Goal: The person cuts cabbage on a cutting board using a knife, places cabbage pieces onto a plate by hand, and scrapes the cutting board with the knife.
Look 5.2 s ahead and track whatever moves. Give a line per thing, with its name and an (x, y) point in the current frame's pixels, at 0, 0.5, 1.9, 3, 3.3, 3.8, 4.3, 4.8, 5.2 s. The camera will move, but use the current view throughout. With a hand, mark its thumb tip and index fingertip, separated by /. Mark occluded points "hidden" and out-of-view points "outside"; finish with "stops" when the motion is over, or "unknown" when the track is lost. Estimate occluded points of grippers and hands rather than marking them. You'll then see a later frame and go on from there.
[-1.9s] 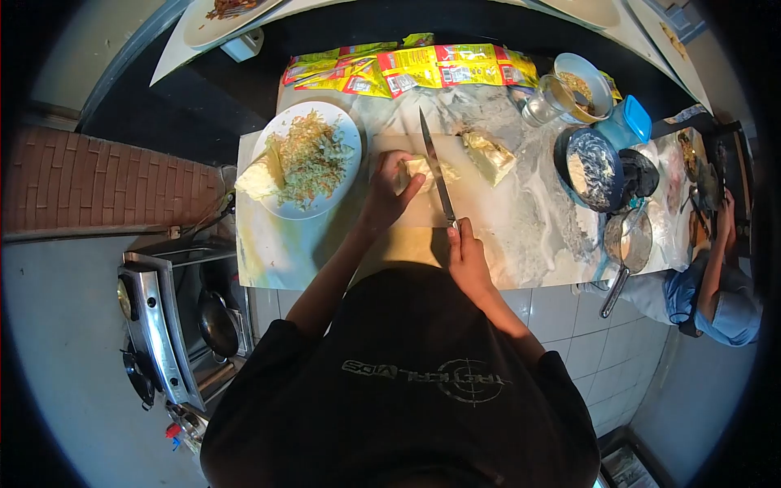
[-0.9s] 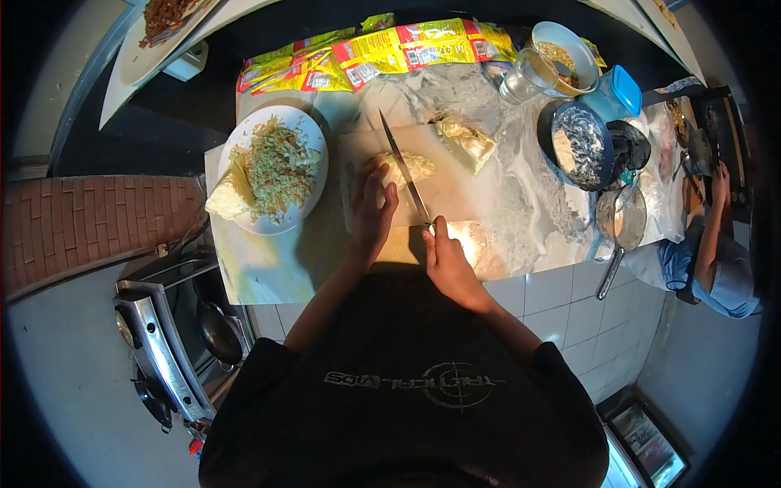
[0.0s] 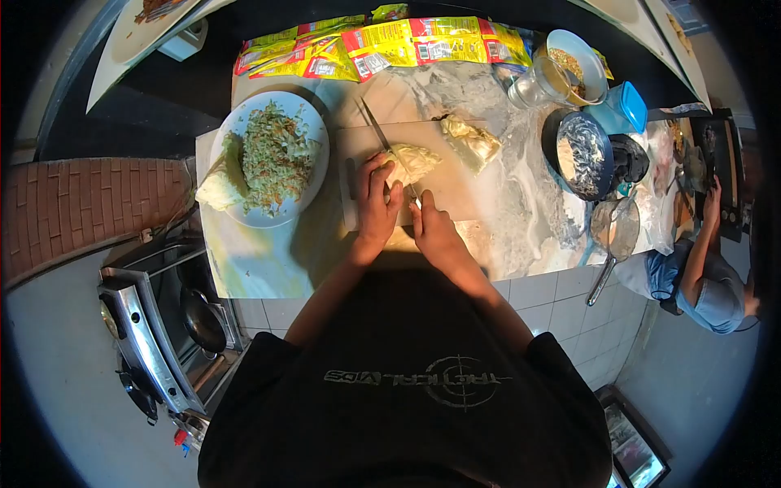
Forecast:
kitchen knife with black handle: (393, 159) (395, 163) (392, 186) (391, 185) (390, 186) (411, 170) (592, 148) (585, 185) (466, 206)
pale cabbage chunk: (390, 168) (394, 174) (380, 185) (380, 185) (380, 189) (387, 183) (386, 186) (384, 187) (373, 191)
left hand: (401, 179)/(392, 161) (404, 186)/(391, 163) (392, 103)/(389, 98) (349, 169)/(345, 158) (380, 192)/(371, 172) (390, 201)/(378, 176) (397, 203)/(378, 173) (397, 203)/(375, 172) (389, 204)/(365, 174)
right hand: (413, 204)/(423, 201) (411, 207)/(421, 202) (408, 216)/(423, 210) (417, 219)/(422, 210) (415, 219)/(422, 210) (441, 220)/(444, 218) (596, 166)/(585, 173) (566, 222)/(551, 226) (480, 252)/(488, 248)

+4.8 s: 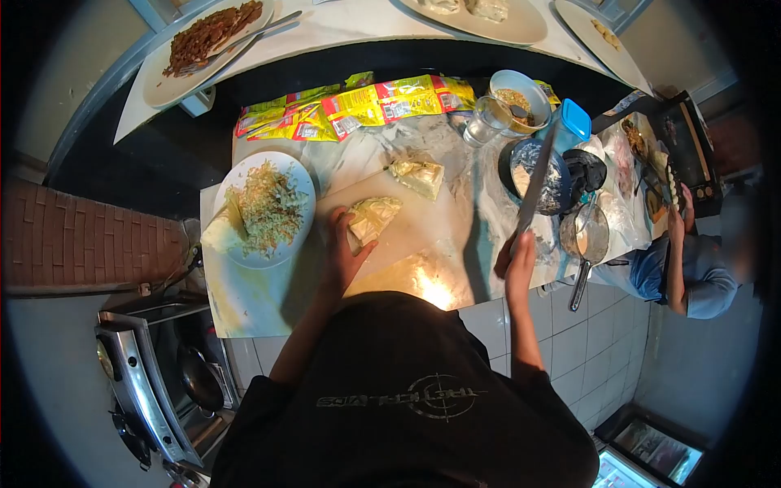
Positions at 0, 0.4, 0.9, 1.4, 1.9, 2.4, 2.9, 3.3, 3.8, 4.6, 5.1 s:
kitchen knife with black handle: (533, 193) (434, 234) (414, 222) (402, 200) (411, 205) stops
pale cabbage chunk: (362, 227) (354, 232) (345, 236) (343, 239) (330, 243) (309, 235) (315, 243) (374, 238) (395, 235) (511, 97) (509, 102)
left hand: (374, 240)/(353, 212) (368, 242)/(346, 215) (362, 250)/(335, 219) (359, 254)/(333, 222) (350, 259)/(317, 225) (330, 249)/(296, 219) (339, 256)/(303, 225) (389, 263)/(366, 213) (398, 270)/(373, 201) (319, 225)/(316, 211) (336, 230)/(336, 217)
right hand: (525, 230)/(512, 239) (454, 275)/(461, 272) (441, 259)/(448, 253) (428, 235)/(432, 219) (360, 257)/(350, 231) (353, 268)/(346, 247) (379, 259)/(372, 241) (367, 263)/(371, 207) (391, 237)/(386, 211) (505, 100)/(529, 89) (523, 109)/(529, 99)

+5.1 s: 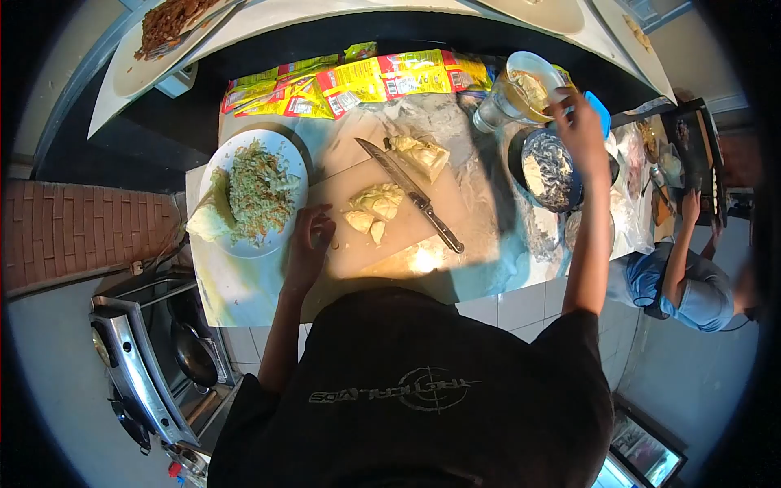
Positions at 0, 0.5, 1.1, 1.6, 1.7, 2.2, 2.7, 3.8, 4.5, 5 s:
kitchen knife with black handle: (412, 192) (412, 192) (412, 192) (412, 192) (412, 192) (414, 194) (431, 186) (391, 199) (384, 190) (390, 200)
cabbage wedge with dark edges: (421, 156) (405, 150) (567, 81) (534, 85) (535, 87) stops
left hand: (330, 221)/(330, 205) (328, 230)/(329, 218) (323, 228)/(322, 218) (312, 238)/(308, 227) (317, 235)/(311, 223) (386, 234)/(361, 189) (387, 216)/(374, 183) (386, 221)/(371, 183) (389, 218)/(371, 175) (421, 142)/(412, 131)
right hand: (546, 101)/(552, 90) (409, 174)/(402, 131) (557, 90)/(564, 65) (526, 75)/(540, 59) (538, 73)/(550, 60) (430, 232)/(443, 212) (441, 227)/(450, 225) (404, 238)/(412, 237) (396, 232)/(409, 229) (403, 237)/(416, 234)

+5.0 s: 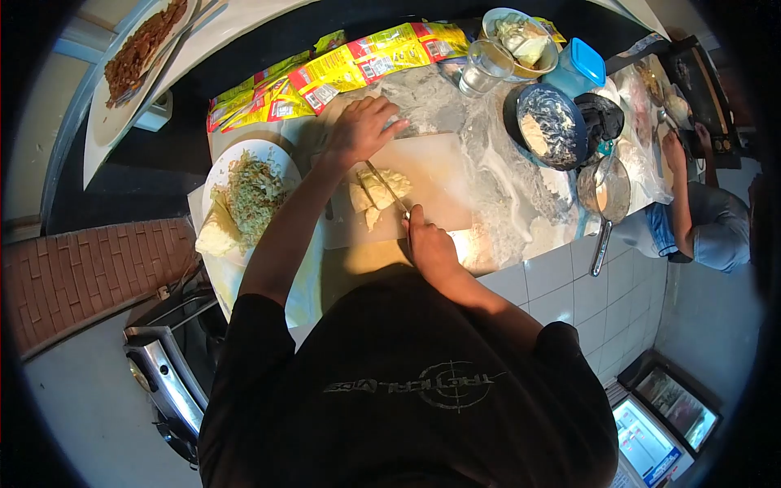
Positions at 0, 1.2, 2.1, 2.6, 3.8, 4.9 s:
kitchen knife with black handle: (386, 185) (385, 181) (435, 175) stops
leafy pale cabbage piece: (383, 188) (383, 188) (383, 188) (380, 181) (363, 189) (366, 196)
cabbage core pieces: (361, 199) (361, 199) (361, 199) (361, 199) (383, 189) (602, 167)
left hand: (405, 120)/(394, 111) (341, 166)/(333, 148) outside (354, 291)/(316, 241) (382, 211)/(367, 188) (392, 218)/(373, 181)
right hand: (404, 220)/(418, 215) (415, 217)/(422, 210) (392, 209)/(395, 188) (392, 196)/(379, 171) (398, 202)/(383, 187) (591, 166)/(604, 152)

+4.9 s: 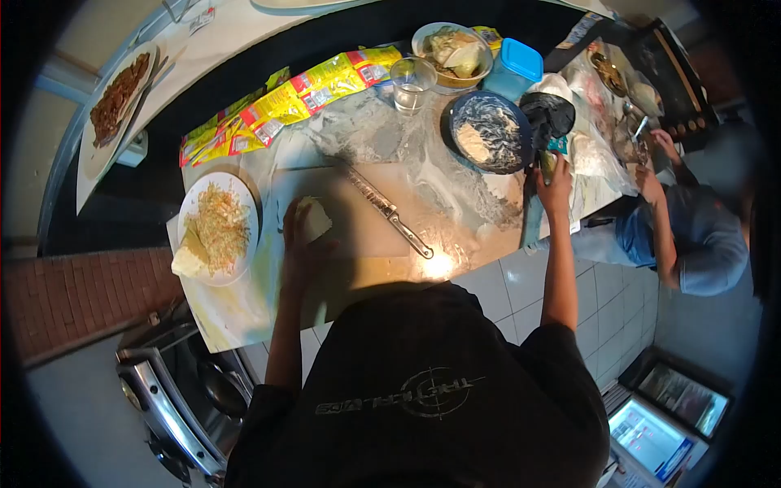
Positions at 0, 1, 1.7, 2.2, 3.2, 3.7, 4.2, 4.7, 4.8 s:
leafy pale cabbage piece: (314, 218) (314, 212) (329, 203) (339, 208) (350, 199) (274, 226) (269, 240) (276, 240) (277, 239)
small cabbage scraps: hidden hidden hidden hidden (296, 217) (307, 220) (323, 217) (342, 216) (347, 215)
left hand: (332, 236)/(310, 203) (272, 266)/(276, 260) (274, 257)/(278, 251) (291, 231)/(290, 212) (316, 219)/(306, 197) (265, 227)/(286, 211) (249, 235)/(267, 225) (260, 231)/(276, 224) (261, 230)/(276, 224)
right hand: (540, 166)/(553, 149) (309, 234)/(297, 224) (320, 207)/(314, 200) (330, 194)/(324, 197) (342, 191)/(343, 175) (271, 250)/(262, 223) (314, 236)/(306, 222) (338, 232)/(333, 217) (342, 232)/(336, 218)

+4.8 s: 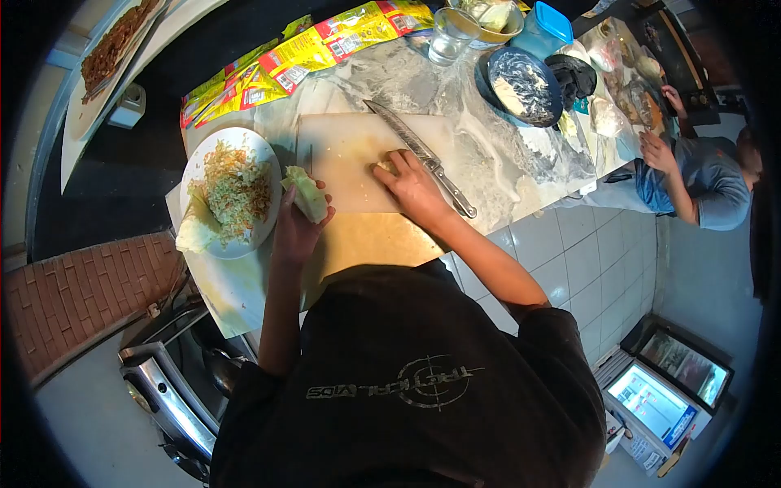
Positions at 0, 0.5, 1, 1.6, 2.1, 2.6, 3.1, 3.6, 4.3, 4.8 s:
kitchen knife with black handle: (423, 155) (423, 155) (423, 155) (423, 155) (423, 155) (423, 155) (423, 155) (420, 125) (399, 223) (416, 299)
white plastic cutting board: (375, 163) (375, 163) (375, 163) (375, 163) (375, 163) (375, 163) (375, 163) (364, 160) (372, 157) (359, 209)
leafy pale cabbage piece: (306, 195) (300, 202) (314, 200) (216, 207) stops
small cabbage scraps: (384, 166) (567, 128) (576, 147) (576, 147) (576, 147) (576, 147) (576, 147) (576, 147) hidden hidden
left hand: (291, 183)/(309, 175) (282, 191)/(300, 180) (291, 195)/(310, 183) (207, 208)/(198, 200) (246, 209)/(218, 196) (340, 212)/(315, 188) (358, 231)/(330, 210) (315, 217)/(289, 208) (318, 209)/(306, 209) (323, 287)/(322, 276)
right hand: (384, 182)/(377, 166) (558, 132)/(563, 119) (362, 205)/(355, 183) (335, 206)/(326, 199) (353, 196)/(343, 187) (456, 187)/(467, 154) (460, 144)/(465, 125) (449, 157)/(450, 144) (427, 263)/(433, 257) (449, 326)/(449, 318)

